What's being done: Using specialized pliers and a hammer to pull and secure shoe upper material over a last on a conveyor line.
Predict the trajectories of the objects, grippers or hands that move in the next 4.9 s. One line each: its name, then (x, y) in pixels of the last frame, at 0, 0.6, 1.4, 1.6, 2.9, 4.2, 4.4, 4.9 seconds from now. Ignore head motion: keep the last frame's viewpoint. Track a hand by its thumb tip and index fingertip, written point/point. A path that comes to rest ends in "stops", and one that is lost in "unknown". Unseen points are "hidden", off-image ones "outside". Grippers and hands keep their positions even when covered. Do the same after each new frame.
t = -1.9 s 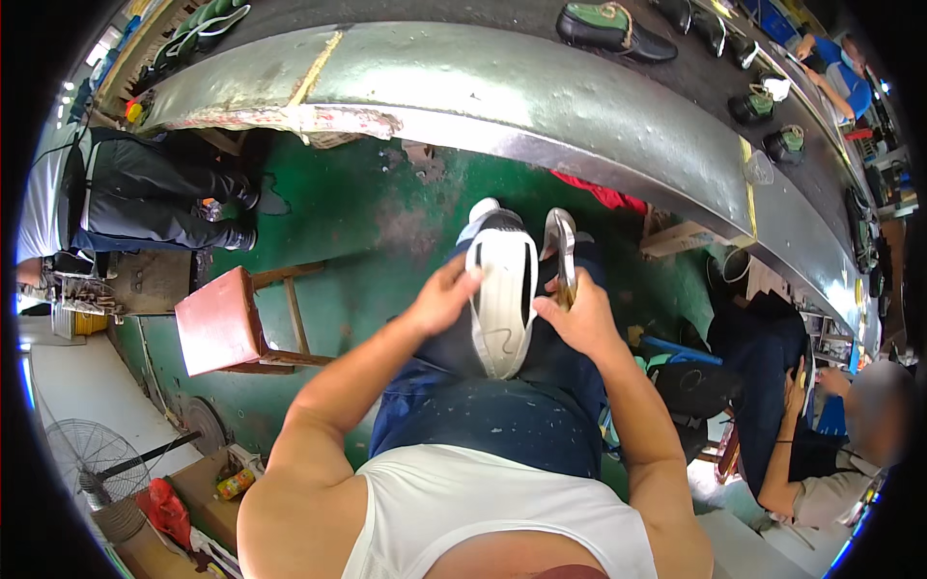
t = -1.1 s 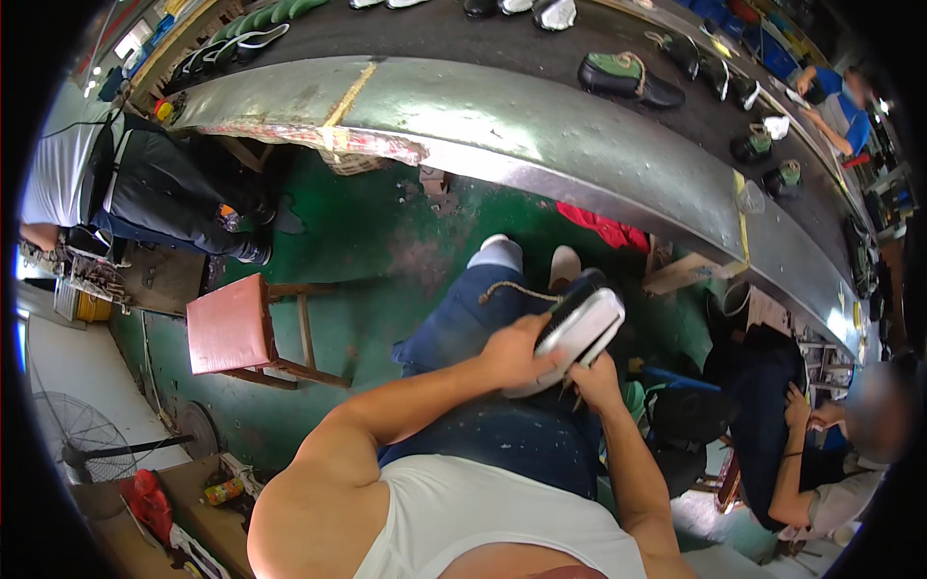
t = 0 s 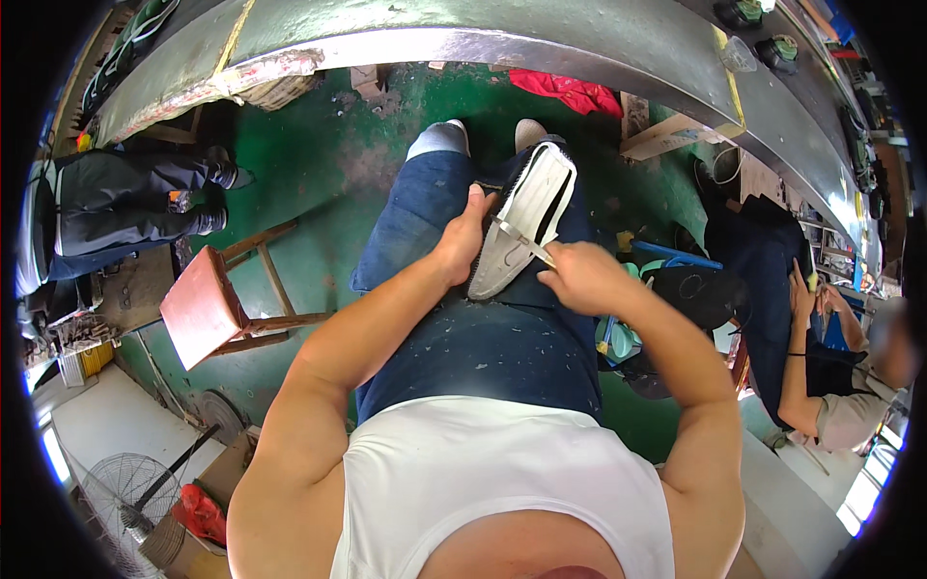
metal lasting pliers: (527, 243) (548, 203) (536, 174) (526, 208) (544, 220) (566, 184) (566, 192) (541, 256)
black shoe on green last: (523, 220) (520, 212) (512, 212) (514, 210) (507, 231) (519, 231) stops
left hand: (481, 190)/(497, 199) (500, 205)/(502, 172) (492, 224)/(472, 200) (500, 233)/(475, 198) (491, 197)/(492, 191) (550, 202)/(523, 188) (550, 202)/(531, 192) (550, 204)/(537, 193)
right hand: (551, 279)/(560, 269) (555, 233)/(563, 215) (553, 200)/(558, 198) (540, 230)/(552, 228) (556, 248)/(569, 248) (579, 205)/(591, 220) (574, 223)/(583, 233) (554, 281)/(570, 268)

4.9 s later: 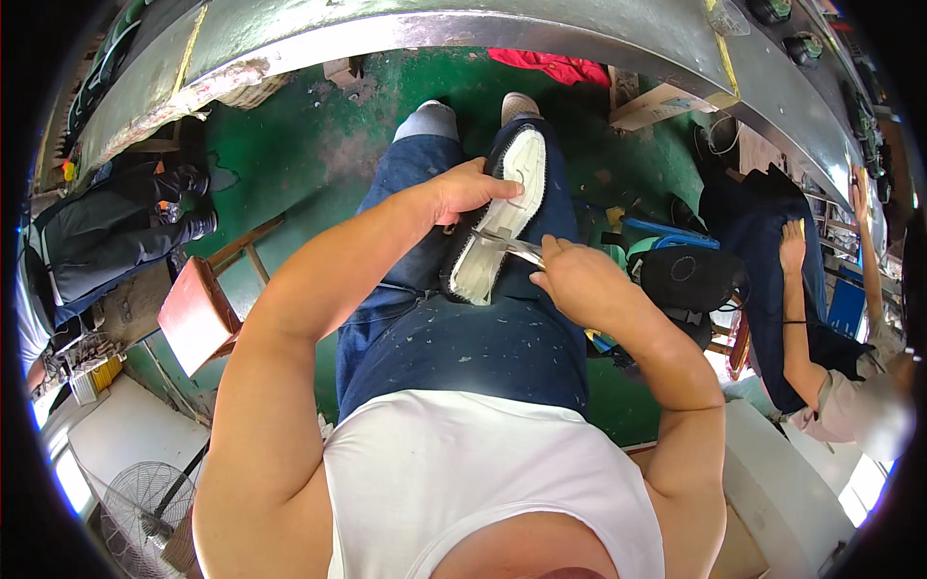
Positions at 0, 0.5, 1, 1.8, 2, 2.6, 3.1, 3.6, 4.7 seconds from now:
metal lasting pliers: (513, 248) (524, 260) (521, 294) (518, 229) (516, 227) (560, 237) (520, 269) (546, 276) (546, 276)
black shoe on green last: (497, 214) (500, 212) (509, 203) (498, 217) (498, 211) (489, 171) (465, 80) (483, 61) outside
left hand: (523, 188)/(512, 175) (522, 206)/(502, 175) (510, 231)/(482, 169) (477, 257)/(459, 197) (477, 257)/(457, 193) (465, 117)/(490, 120) (396, 68)/(469, 72) (410, 31)/(492, 24) (431, 138)/(446, 137)
right hand: (528, 274)/(546, 258) (533, 280)/(546, 262) (536, 312)/(552, 296) (530, 248)/(547, 250) (527, 254)/(542, 252) (571, 244)/(550, 259) (538, 290)/(555, 270) (526, 197)/(548, 128) (652, 12)/outside

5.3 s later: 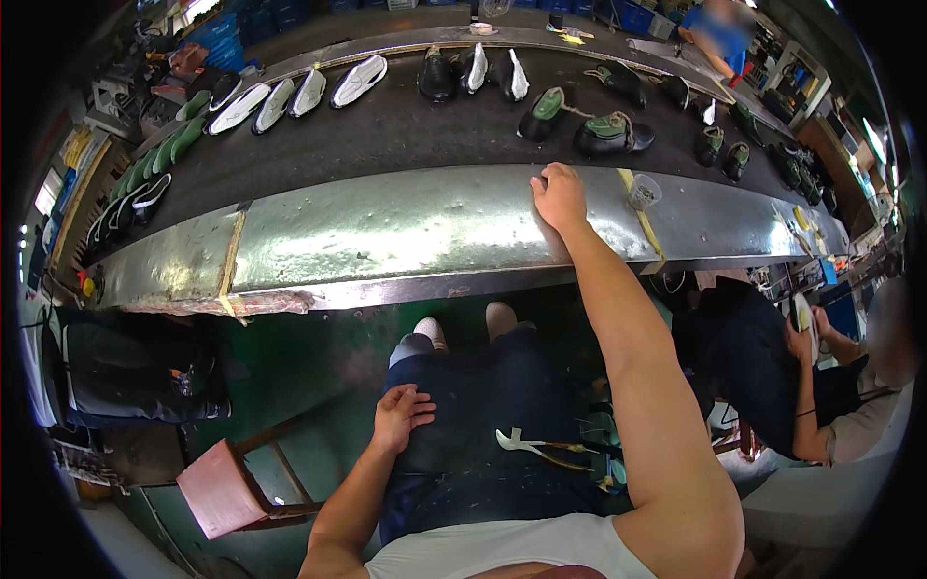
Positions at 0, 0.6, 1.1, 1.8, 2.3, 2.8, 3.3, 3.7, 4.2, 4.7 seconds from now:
metal lasting pliers: (539, 447) (539, 447) (539, 447) (539, 447) (539, 447) (539, 447) (539, 447) (539, 447) (534, 456) (559, 442)
black shoe on green last: (307, 93) (307, 93) (307, 93) (307, 93) (307, 93) (339, 77) (352, 100) (350, 217) (352, 237) (469, 428)
black shoe on last, white insole: (272, 106) (272, 106) (272, 106) (272, 106) (272, 106) (306, 88) (306, 117) (288, 211) (283, 243) (283, 243)
left hand: (411, 389)/(415, 387) (364, 296)/(364, 287) (378, 228)/(358, 211) (368, 218)/(353, 218) (327, 101)/(304, 119) (306, 104)/(292, 117) (305, 151)/(286, 172) (274, 283)/(256, 271) (364, 177)/(337, 162) (461, 379)/(447, 331)
right hand: (535, 180)/(545, 174) (536, 177)/(548, 172) (563, 179)/(573, 172) (560, 199)/(566, 181) (558, 207)/(557, 184) (557, 212)/(555, 185) (533, 202)/(538, 180) (527, 333)/(530, 318) (548, 474)/(557, 448) (562, 471)/(562, 446)

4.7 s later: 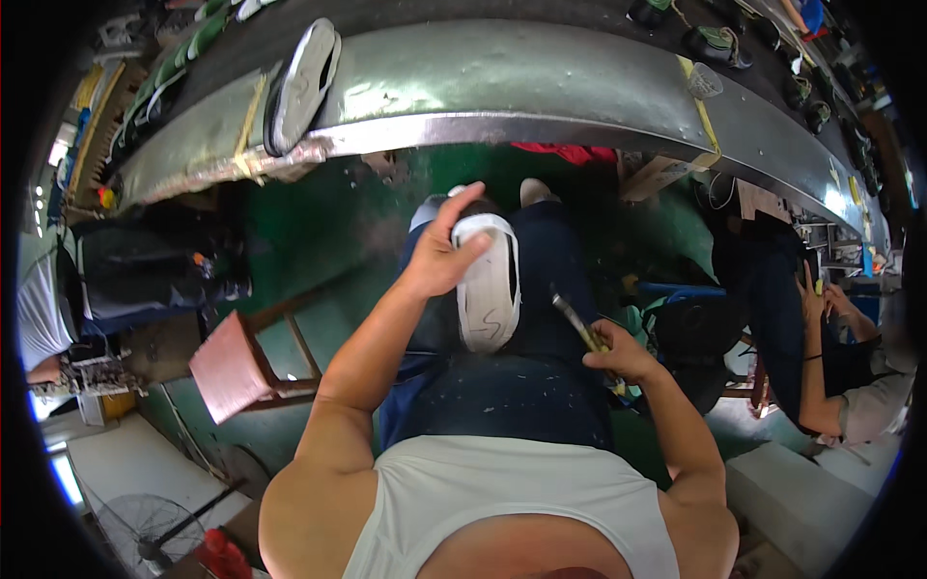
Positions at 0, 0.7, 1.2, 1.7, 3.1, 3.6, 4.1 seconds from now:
metal lasting pliers: (582, 330) (545, 266) (541, 214) (586, 175) (545, 273) (539, 286) (589, 244)
black shoe on green last: (487, 281) (496, 302) (505, 302) (528, 287) (501, 301) (500, 297) (528, 327)
left hand: (485, 237)/(475, 184) (495, 255)/(499, 213) (488, 275)/(512, 208) (549, 249)/(554, 213) (499, 248)/(507, 215) (503, 246)/(504, 216) (528, 371)/(539, 298)
right hand: (580, 366)/(583, 339) (545, 310)/(531, 309) (533, 274)/(551, 225) (578, 232)/(573, 209) (543, 313)/(541, 305) (554, 333)/(557, 308) (563, 305)/(559, 276)

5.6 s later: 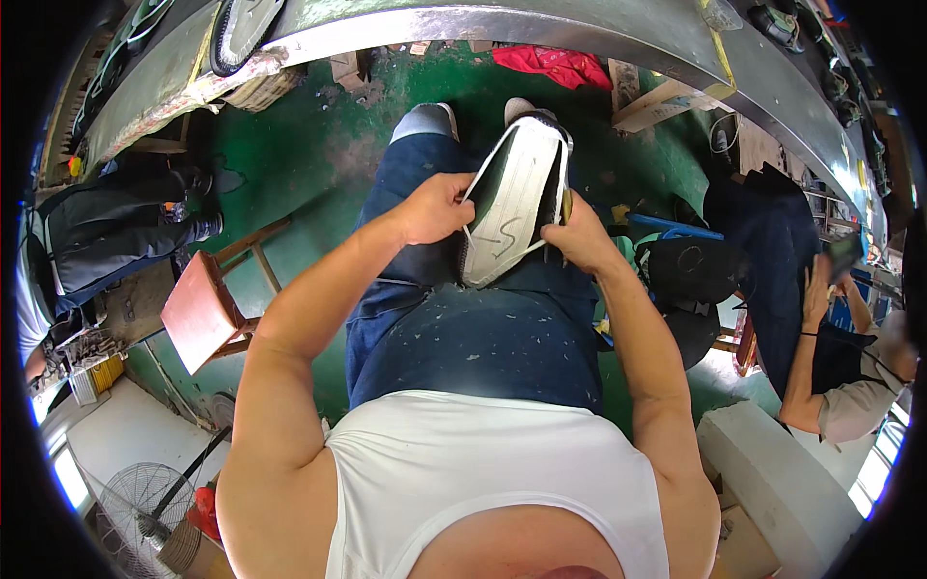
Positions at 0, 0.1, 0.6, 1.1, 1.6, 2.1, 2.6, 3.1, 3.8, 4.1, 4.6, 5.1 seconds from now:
metal lasting pliers: (566, 200) (568, 192) (528, 226) (525, 233) (551, 209) (541, 165) (545, 205) (596, 203) (551, 215) (532, 206) (547, 233) (550, 169)
black shoe on green last: (513, 200) (513, 196) (527, 197) (516, 189) (519, 189) (518, 189) (512, 195) (489, 195) (515, 208) (501, 207) (511, 209) (508, 208)
left hand: (474, 205)/(495, 188) (480, 219)/(502, 186) (498, 240)/(482, 185) (472, 185)/(475, 180) (500, 203)/(513, 166) (512, 218)/(521, 173) (488, 228)/(477, 165) (513, 180)/(569, 141) (496, 153)/(518, 177) (481, 166)/(510, 177) (520, 177)/(517, 159) (523, 183)/(513, 171)
right hand: (540, 225)/(543, 201) (546, 227)/(547, 207) (564, 249)/(563, 211) (546, 262)/(546, 231) (565, 229)/(568, 215) (554, 191)/(563, 189) (555, 228)/(558, 225) (578, 233)/(576, 221) (573, 246)/(573, 218) (548, 242)/(557, 235) (556, 254)/(536, 259) (567, 204)/(575, 218)

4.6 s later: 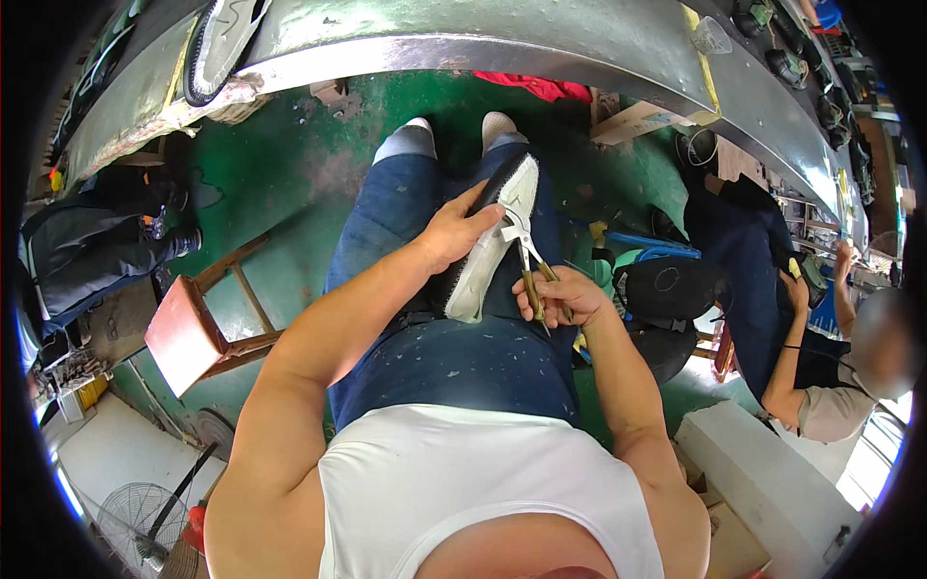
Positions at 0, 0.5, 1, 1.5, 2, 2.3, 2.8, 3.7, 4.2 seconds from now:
metal lasting pliers: (527, 261) (531, 197) (499, 268) (512, 301) (536, 270) (532, 244) (551, 240) (547, 231) (528, 242)
black shoe on green last: (491, 236) (488, 234) (487, 233) (495, 233) (494, 233) (490, 229) (420, 9) outside outside
black shoe on last, white insole: (225, 46) (225, 46) (225, 46) (225, 46) (225, 46) (225, 46) (225, 46) (238, 46) (446, 229)
left hand: (501, 206)/(497, 184) (503, 211)/(494, 196) (502, 211)/(501, 204) (490, 246)/(480, 203) (483, 290)/(459, 220) (492, 236)/(473, 192) outside outside (432, 188)/(412, 124)
right hand: (536, 283)/(516, 286) (547, 234)/(555, 246) (522, 296)/(531, 268) (530, 328)/(540, 306) (551, 311)/(550, 300) (538, 278)/(541, 280) (559, 256)/(541, 263) (561, 244)/(538, 258) (521, 287)/(522, 267)

